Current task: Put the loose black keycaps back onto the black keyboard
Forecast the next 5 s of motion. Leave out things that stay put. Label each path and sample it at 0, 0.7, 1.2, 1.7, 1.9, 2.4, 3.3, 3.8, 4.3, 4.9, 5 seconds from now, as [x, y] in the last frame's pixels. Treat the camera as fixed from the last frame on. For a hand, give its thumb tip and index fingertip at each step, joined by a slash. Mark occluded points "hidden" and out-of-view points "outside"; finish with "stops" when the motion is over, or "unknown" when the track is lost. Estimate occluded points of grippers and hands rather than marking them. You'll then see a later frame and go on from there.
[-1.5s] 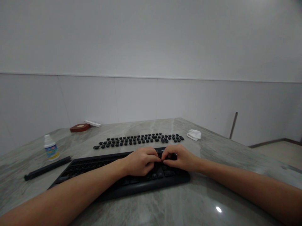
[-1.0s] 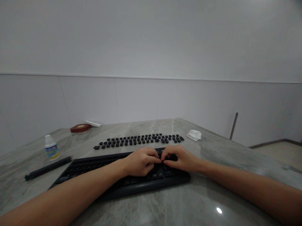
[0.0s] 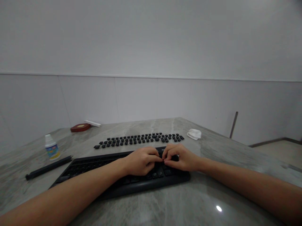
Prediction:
right hand: [166, 163]/[168, 166] [165, 163]/[165, 163] [165, 162]/[165, 163] [165, 164]/[166, 166] [167, 165]/[167, 168] [166, 165]/[169, 171] [180, 138]/[179, 139] [176, 142]/[174, 143] [177, 141]/[175, 142] [181, 148]/[180, 148] [181, 149]/[180, 150]

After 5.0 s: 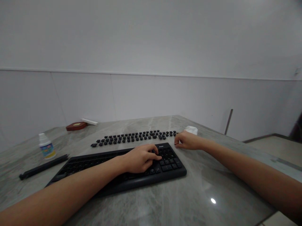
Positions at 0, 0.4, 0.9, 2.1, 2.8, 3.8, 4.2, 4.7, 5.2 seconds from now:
left hand: [151, 160]/[162, 160] [151, 160]/[163, 161] [151, 160]/[163, 161] [151, 160]/[162, 160] [152, 160]/[165, 159] [153, 161]/[168, 160] stops
right hand: [177, 146]/[177, 146] [167, 156]/[169, 155] [168, 158]/[169, 161] [171, 160]/[168, 163] [172, 158]/[168, 161] [170, 158]/[167, 162] [169, 158]/[168, 161] [171, 154]/[168, 161] [168, 154]/[171, 163]

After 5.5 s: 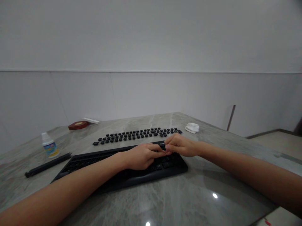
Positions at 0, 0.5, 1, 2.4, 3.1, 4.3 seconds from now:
black keycap: [165, 150] [162, 147] [179, 131] hidden hidden hidden
right hand: [166, 149]/[172, 157] [165, 152]/[173, 159] [180, 131]/[180, 133] [176, 144]/[174, 146] [179, 144]/[176, 146] [172, 154]/[174, 156]

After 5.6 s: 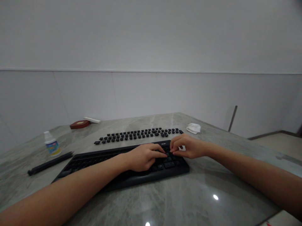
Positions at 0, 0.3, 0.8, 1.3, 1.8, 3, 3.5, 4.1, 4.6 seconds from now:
left hand: [154, 158]/[170, 159] [154, 158]/[170, 159] [154, 158]/[169, 159] [154, 158]/[170, 159] [161, 166]/[174, 161] stops

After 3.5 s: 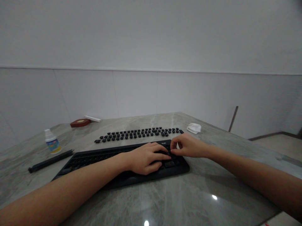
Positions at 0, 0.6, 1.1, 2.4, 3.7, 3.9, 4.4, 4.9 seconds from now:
left hand: [160, 165]/[172, 161] [160, 165]/[172, 161] [161, 165]/[172, 161] [160, 165]/[172, 161] [160, 166]/[175, 159] [160, 165]/[176, 159] [157, 164]/[165, 152] [158, 163]/[166, 152]
right hand: [173, 152]/[173, 153] [174, 153]/[174, 156] [175, 154]/[174, 156] [176, 154]/[175, 157] [175, 156]/[178, 161] [175, 158]/[178, 163] [177, 133]/[178, 138] [183, 130]/[180, 128]

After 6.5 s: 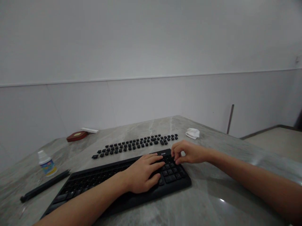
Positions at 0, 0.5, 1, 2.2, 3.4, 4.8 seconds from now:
right hand: [175, 163]/[179, 162] [175, 160]/[176, 162] [177, 164]/[176, 162] [179, 164]/[178, 163] [177, 162]/[187, 165] [175, 159]/[171, 159]

